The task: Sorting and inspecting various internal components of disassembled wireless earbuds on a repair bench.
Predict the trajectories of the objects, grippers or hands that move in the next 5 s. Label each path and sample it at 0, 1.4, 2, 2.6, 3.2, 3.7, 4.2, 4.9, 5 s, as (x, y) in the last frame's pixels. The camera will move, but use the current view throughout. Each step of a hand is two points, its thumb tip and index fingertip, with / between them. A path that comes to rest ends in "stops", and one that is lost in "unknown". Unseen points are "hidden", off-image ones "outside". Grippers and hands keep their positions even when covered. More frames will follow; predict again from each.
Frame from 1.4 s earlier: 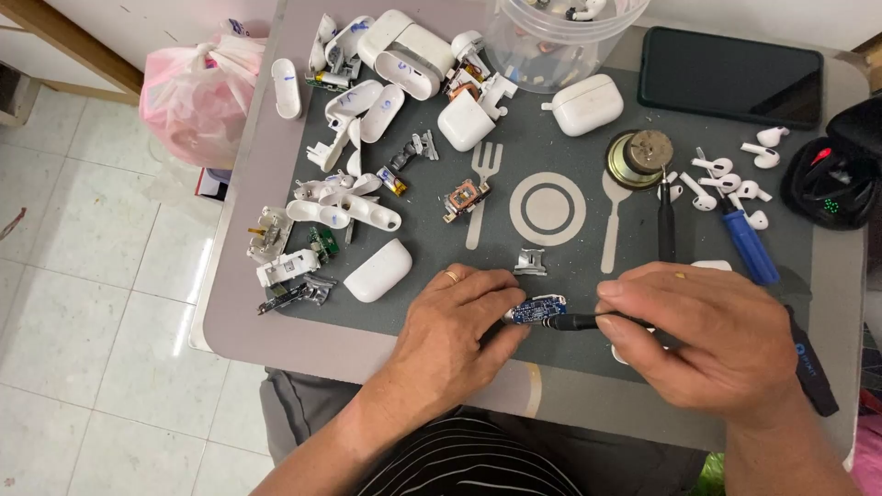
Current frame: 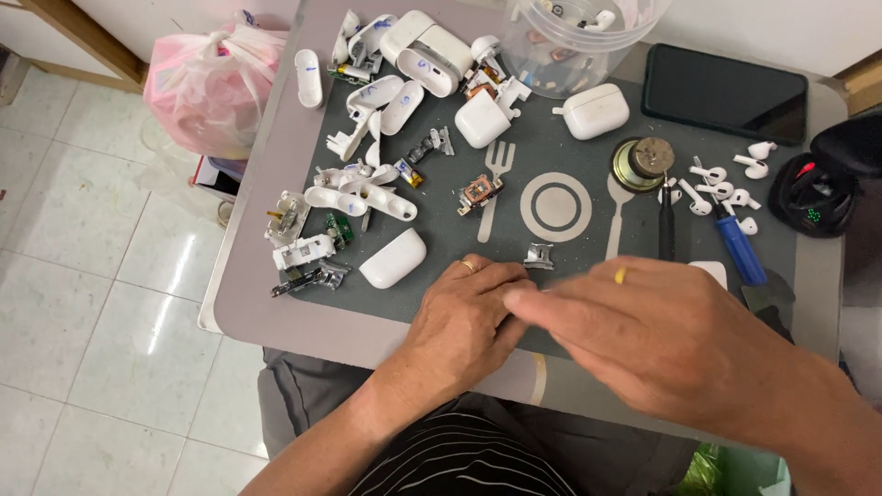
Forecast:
earbud case core with blue circuit board: hidden (532, 306) (550, 297) (538, 304) (537, 304) (547, 298) (529, 280) (544, 298) (555, 298)
black precision screwdriver: hidden hidden hidden hidden hidden hidden (810, 419) (804, 395) (788, 392)
left hand: (531, 305)/(532, 287) (514, 305)/(526, 289) (538, 305)/(534, 296) (539, 302)/(537, 286) (518, 299)/(533, 284) (548, 303)/(549, 279) (522, 293)/(527, 269) (544, 309)/(548, 278) (562, 317)/(568, 284)
right hand: (558, 319)/(518, 298) (522, 321)/(526, 284) (557, 316)/(536, 287) (565, 339)/(546, 309) (554, 316)/(557, 332) unknown

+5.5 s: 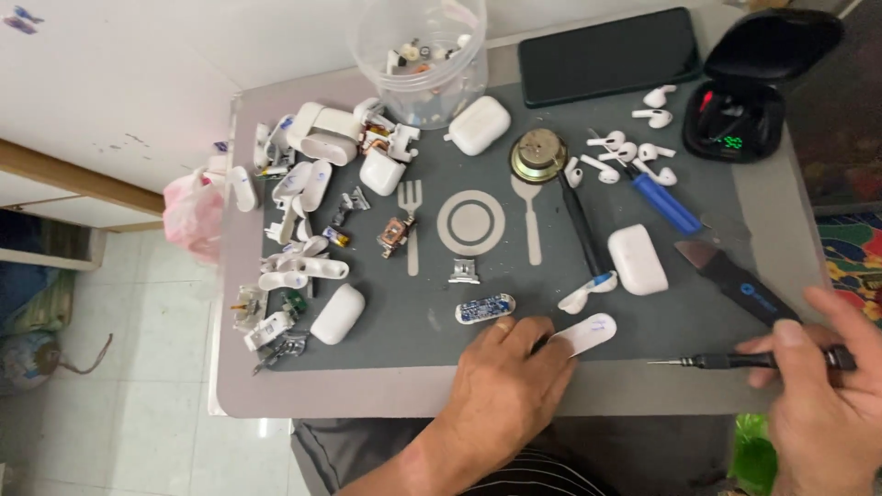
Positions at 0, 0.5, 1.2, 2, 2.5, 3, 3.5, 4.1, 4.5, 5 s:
earbud case core with blue circuit board: (485, 309) (485, 309) (485, 309) (489, 315) (498, 324) (496, 328) (490, 330) (492, 337) (486, 338) (493, 344)
black precision screwdriver: (751, 360) (703, 347) (677, 334) stops
small silver metal hinge: (464, 271) (464, 271) (426, 304) stops
white oval case lid shell: (584, 335) (503, 363) stops
left hand: (568, 350)/(562, 345) (477, 337)/(470, 309) (433, 308)/(429, 288) (464, 327)/(452, 295) (448, 326)/(458, 304) (467, 336)/(465, 303) (472, 338)/(469, 304) (469, 341)/(467, 319) (457, 341)/(456, 299) (457, 332)/(467, 322)
right hand: (782, 323)/(807, 285) (735, 291)/(753, 279) (737, 319)/(737, 311) (505, 330)/(519, 287) (511, 339)/(514, 296) (508, 342)/(512, 301) (496, 349)/(498, 308) (503, 346)/(502, 327) (504, 350)/(506, 340) (490, 379)/(497, 332)

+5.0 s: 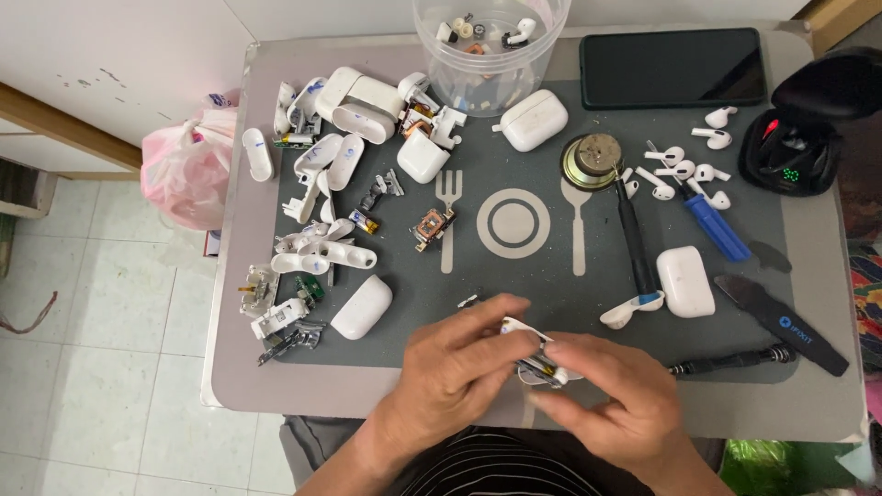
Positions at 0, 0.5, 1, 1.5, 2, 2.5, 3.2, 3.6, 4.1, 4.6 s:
earbud case core with blue circuit board: (535, 354) (546, 355) (547, 352) (548, 345) (546, 342) (548, 343) (545, 382) (546, 359) (544, 350) (560, 317)
left hand: (517, 345)/(532, 335) (513, 344)/(528, 313) (514, 348)/(527, 314) (525, 352)/(529, 313) (529, 356)/(525, 312) (533, 361)/(524, 311) (547, 398)/(545, 362) (540, 373)/(537, 339) (539, 362)/(534, 333) (549, 343)/(553, 314)
right hand: (534, 393)/(552, 346) (539, 367)/(560, 331) (544, 364)/(563, 331) (551, 357)/(563, 329) (551, 353)/(560, 321) (547, 359)/(565, 323) (548, 384)/(557, 356) (547, 366)/(559, 335) (554, 359)/(562, 325) (568, 329)/(568, 306)

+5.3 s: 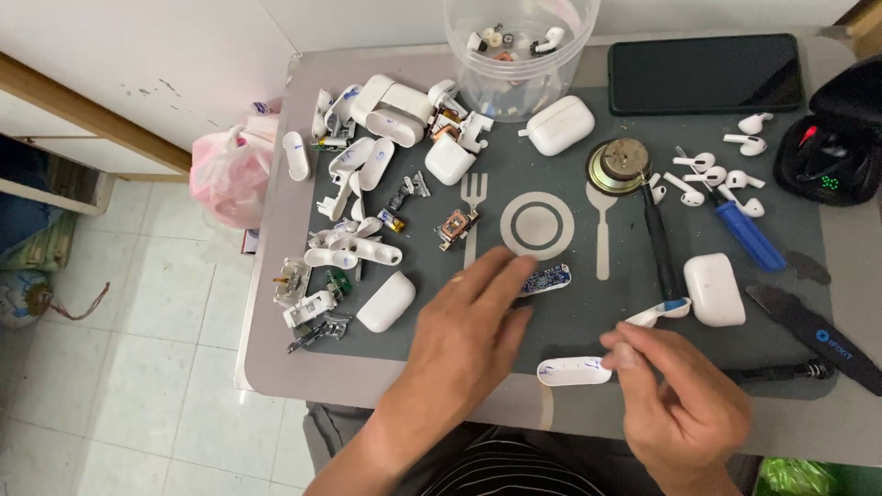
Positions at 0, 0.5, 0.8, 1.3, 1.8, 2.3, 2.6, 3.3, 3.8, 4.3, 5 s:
small silver metal hinge: hidden (494, 307) (512, 313) (517, 318) (480, 333) (497, 327) (486, 329) (549, 343) (562, 341) (557, 335) (555, 347)
white oval case lid shell: (573, 371) (553, 364) (563, 366) (560, 375) (590, 352) (593, 343) (597, 339) (588, 336) (575, 336) (571, 338) (571, 345)
left hand: (522, 306)/(531, 263) (487, 314)/(488, 284) (486, 317)/(512, 292) (520, 330)/(502, 323) (471, 318)/(475, 293) (498, 328)/(497, 297) (492, 337)/(495, 301) (547, 349)/(552, 343) (555, 350)/(563, 333) (549, 342)/(545, 339) (548, 347)/(546, 354)
right hand: (624, 343)/(620, 326) (575, 379)/(593, 349) (574, 399)/(591, 349) (565, 376)/(588, 387) (585, 355)/(573, 309) (579, 346)/(562, 304) (589, 352)/(572, 292) (572, 337)/(559, 293) (552, 354)/(546, 302) (552, 372)/(557, 307) (549, 377)/(558, 301)

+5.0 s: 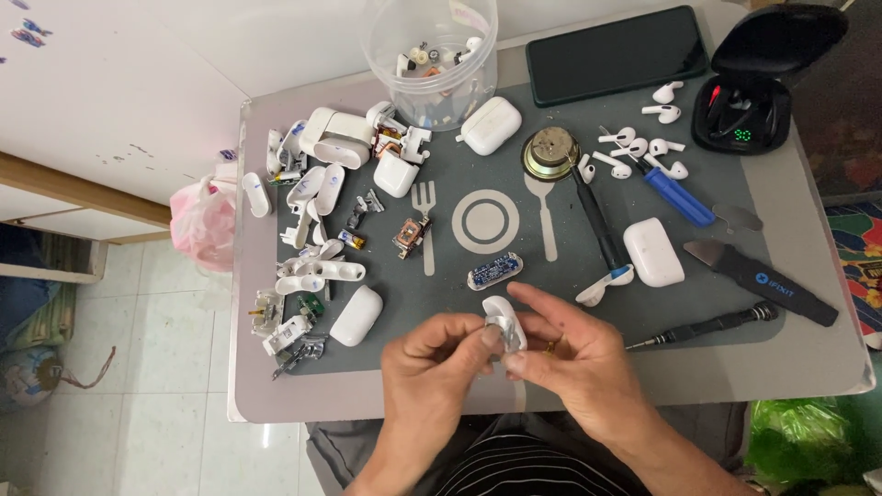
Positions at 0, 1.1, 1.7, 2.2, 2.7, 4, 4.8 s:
white oval case lid shell: (506, 325) (509, 333) (503, 338) (504, 342) (511, 339) (507, 344) (497, 331)
left hand: (496, 332)/(495, 339) (506, 342)/(497, 353) (499, 330)/(487, 352) (505, 332)/(508, 333) (506, 351)/(511, 345) (485, 337)/(499, 362) (487, 337)/(488, 306)
right hand: (508, 360)/(510, 288) (512, 366)/(498, 305) (502, 374)/(505, 290) (510, 376)/(506, 294) (518, 365)/(497, 310) (524, 346)/(505, 307) (514, 333)/(490, 300)

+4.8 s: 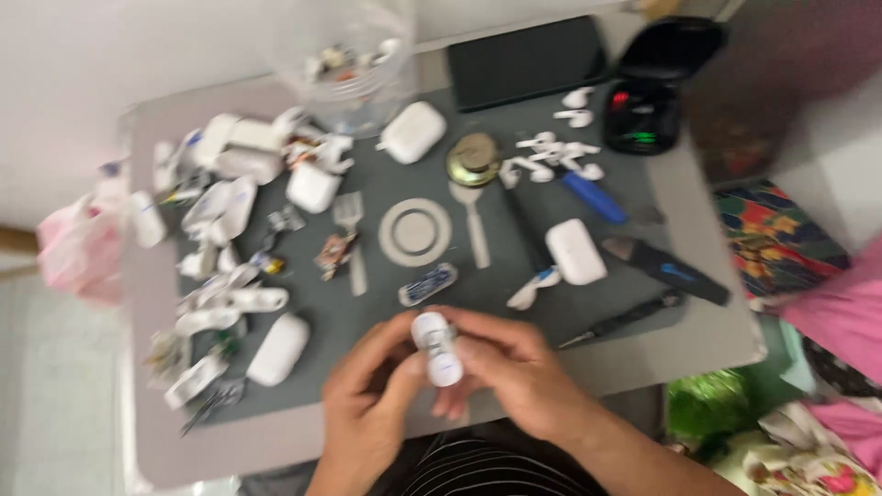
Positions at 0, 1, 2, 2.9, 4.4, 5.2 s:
small silver metal hinge: (440, 343) (604, 330) (477, 329) (474, 347) hidden (471, 350)
white oval case lid shell: (437, 349) (601, 335) (465, 336) (461, 354) (450, 357) (458, 360)
white inner lid liner with blue mark: (532, 288) (514, 305) (453, 331) (455, 347) (446, 354) (454, 355)
left hand: (427, 357)/(426, 324) (517, 329)/(506, 334) (467, 367)/(465, 365) (456, 350)/(457, 350) (429, 347)/(462, 349) (433, 356)/(461, 339)
right hand: (455, 348)/(428, 315) (631, 348)/(605, 303) (490, 343)/(479, 307) (464, 380)/(452, 340) (451, 362)/(450, 383) (471, 363)/(442, 322)

